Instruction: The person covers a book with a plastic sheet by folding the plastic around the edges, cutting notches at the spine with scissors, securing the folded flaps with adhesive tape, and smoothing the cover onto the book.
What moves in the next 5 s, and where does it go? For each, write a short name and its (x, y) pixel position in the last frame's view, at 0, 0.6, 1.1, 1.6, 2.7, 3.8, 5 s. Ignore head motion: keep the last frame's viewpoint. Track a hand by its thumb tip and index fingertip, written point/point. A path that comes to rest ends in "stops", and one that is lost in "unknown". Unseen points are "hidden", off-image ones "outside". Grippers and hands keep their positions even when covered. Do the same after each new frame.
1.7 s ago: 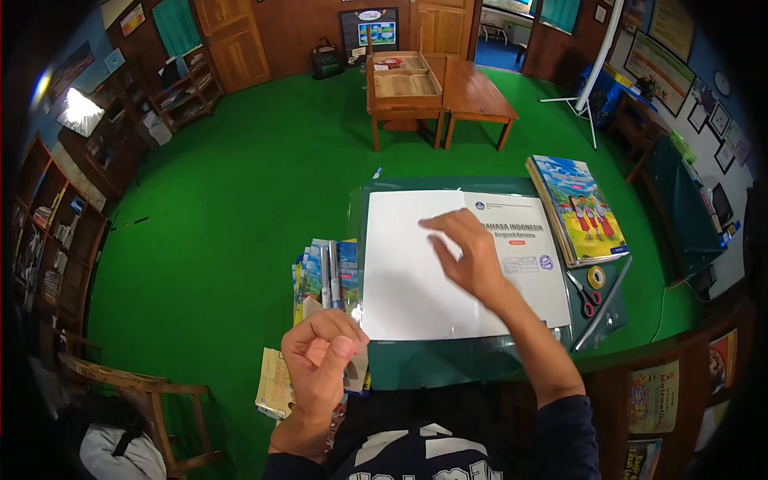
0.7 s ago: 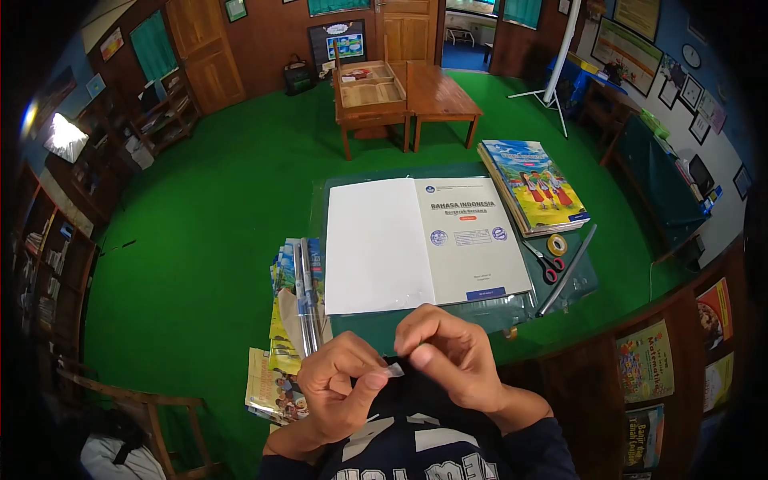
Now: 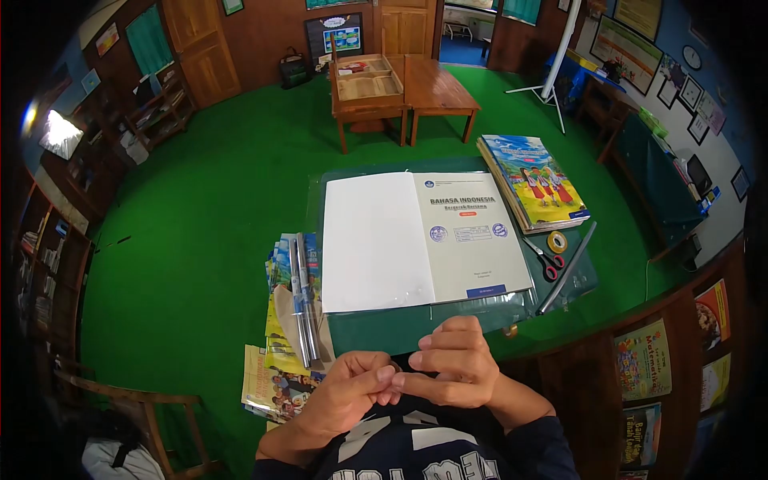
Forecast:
small piece of clear tape: (395, 380) (412, 156) (391, 158) (385, 155) (400, 143) (392, 184) (391, 186)
left hand: (382, 367)/(380, 393) (380, 185)/(378, 160) (384, 192)/(382, 180) (381, 195)/(378, 189) (377, 195)/(388, 179) (377, 196)/(383, 184) (378, 197)/(385, 187)
right hand: (402, 371)/(396, 376) (420, 166)/(420, 161) (403, 180)/(395, 159) (403, 176)/(388, 157) (413, 176)/(405, 146) (395, 183)/(394, 184) (394, 182)/(394, 182)

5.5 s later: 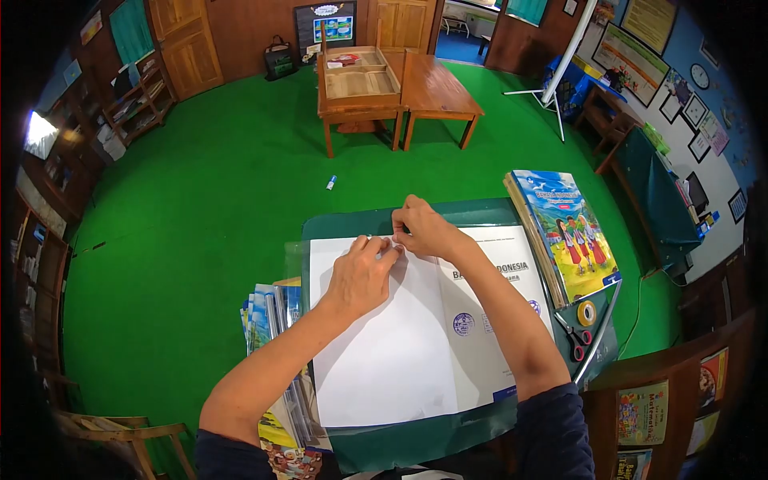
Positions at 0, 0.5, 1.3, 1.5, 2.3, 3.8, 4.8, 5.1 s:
clear plastic cover sheet: (437, 326) (438, 329) (445, 349) (445, 349) (445, 349) (435, 324) (425, 322) (431, 328)
red and black scissors: (574, 336) (574, 336) (574, 336) (574, 336) (574, 336) (574, 336) (586, 332) (598, 273)
left hand: (381, 265)/(394, 251) (383, 266)/(395, 252) (292, 353)/(284, 322) (281, 400)/(254, 370) (304, 408)/(279, 387) (415, 228)/(416, 223) (410, 223)/(407, 223) (414, 225)/(413, 226)
right hand: (400, 237)/(402, 234) (401, 239)/(404, 211) (468, 323)/(464, 307) (473, 409)/(471, 397) (452, 427)/(446, 419) (452, 233)/(448, 225) (594, 354)/(598, 338) (610, 292)/(609, 270)

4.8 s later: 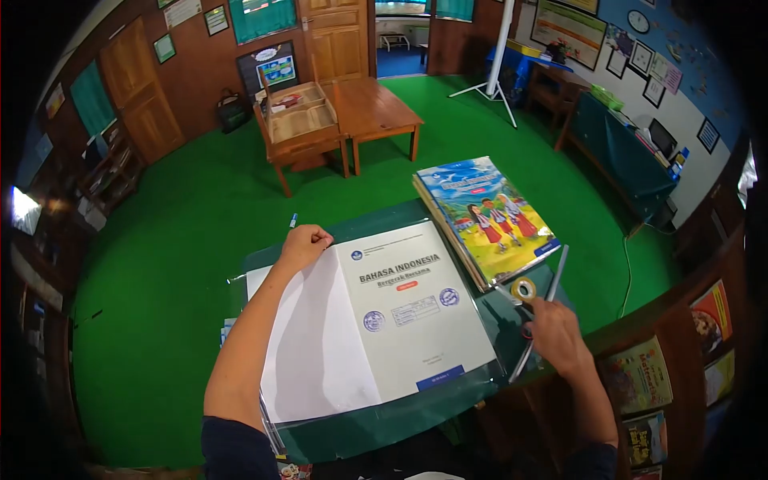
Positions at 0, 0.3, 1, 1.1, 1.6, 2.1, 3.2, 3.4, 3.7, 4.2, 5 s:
clear plastic cover sheet: (360, 326) (362, 331) (355, 316) (355, 315) (354, 313) (353, 312) (355, 315) (354, 313) (353, 310) (356, 317) (352, 302)
red and black scissors: (521, 307) (493, 244) (357, 209) (356, 209) (354, 213) (348, 211) (371, 228) (367, 230) (358, 233) (370, 221) (361, 230)
right hand: (535, 329)/(535, 311) (512, 261)/(503, 239) (376, 212)/(356, 209) (375, 213)/(355, 212) (373, 205)/(352, 213) (365, 196)/(346, 211) (386, 235)/(374, 229) (382, 237)/(374, 230) (373, 239)/(362, 231) (381, 232)/(393, 219) (379, 245)/(385, 224)

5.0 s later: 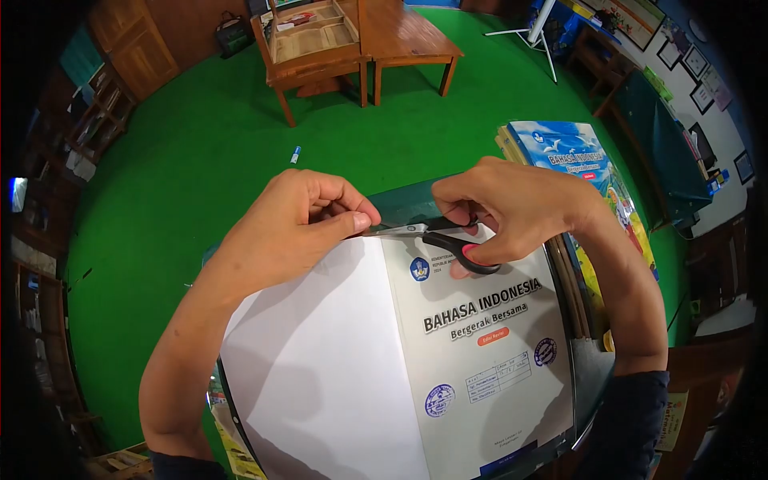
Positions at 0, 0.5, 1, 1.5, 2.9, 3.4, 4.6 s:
red and black scissors: (430, 233) (420, 227) (414, 233) hidden (405, 228) stops
left hand: (359, 225)/(369, 227) (361, 227)/(369, 228) (360, 227)/(368, 224) (362, 225)/(363, 197) (362, 228)/(357, 201) (361, 228)/(354, 200) (356, 216)/(347, 189)
right hand: (463, 268)/(480, 228) (453, 259)/(468, 226) (450, 261)/(463, 225) unknown

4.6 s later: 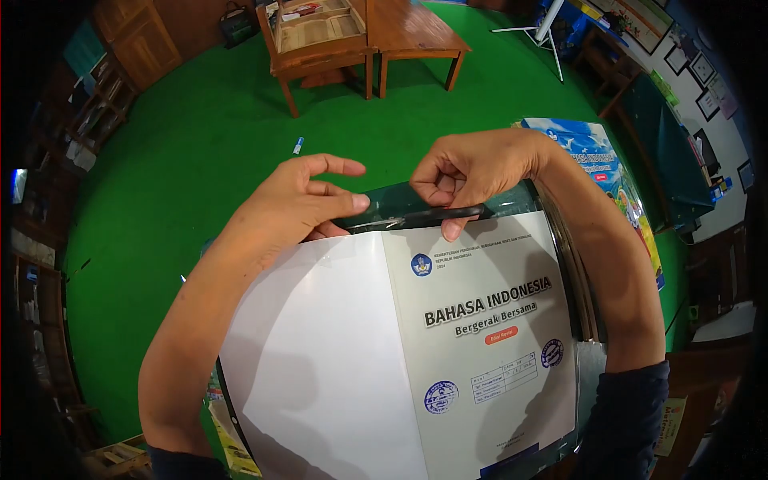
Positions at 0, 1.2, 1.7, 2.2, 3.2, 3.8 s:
Bahasa Indonesia textbook: (403, 354) (412, 384) stops
clear plastic cover sheet: (403, 359) (411, 385) (411, 385) (411, 385) (414, 377) (415, 379)
red and black scissors: (414, 218) (657, 332) (595, 362) (602, 363) stops
left hand: (365, 208)/(355, 180) (376, 262)/(377, 252) (597, 419)/(590, 413) (620, 398)/(640, 369) outside outside
right hand: (446, 246)/(460, 205) (657, 368)/(668, 369) (600, 384)/(612, 375) (627, 378)/(625, 371) outside outside

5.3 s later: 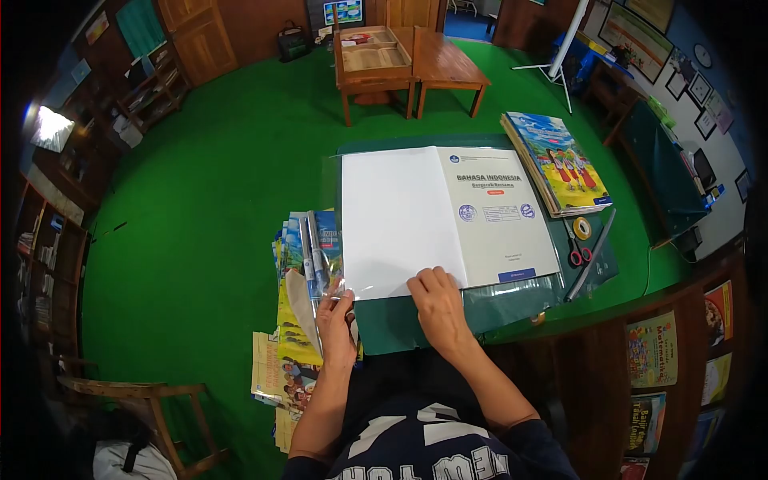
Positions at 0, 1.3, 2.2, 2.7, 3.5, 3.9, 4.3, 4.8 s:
Bahasa Indonesia textbook: (451, 220) (482, 215) (426, 228) (454, 234) (458, 233) stops
clear plastic cover sheet: (451, 226) (484, 219) (424, 231) (462, 235) (467, 237) stops
left hand: (348, 294)/(348, 290) (416, 204)/(423, 196) (374, 221)/(386, 205) (443, 223)/(422, 192) (487, 284)/(486, 236) (477, 316)/(499, 268) (467, 313)/(484, 272) (445, 312)/(464, 277)
right hand: (422, 289)/(415, 280) (492, 260)/(485, 254) (444, 219)/(428, 207) (516, 214)/(496, 210) (534, 272)/(530, 259) (535, 274)/(530, 260) (499, 297)/(497, 283) (482, 286)/(483, 280)

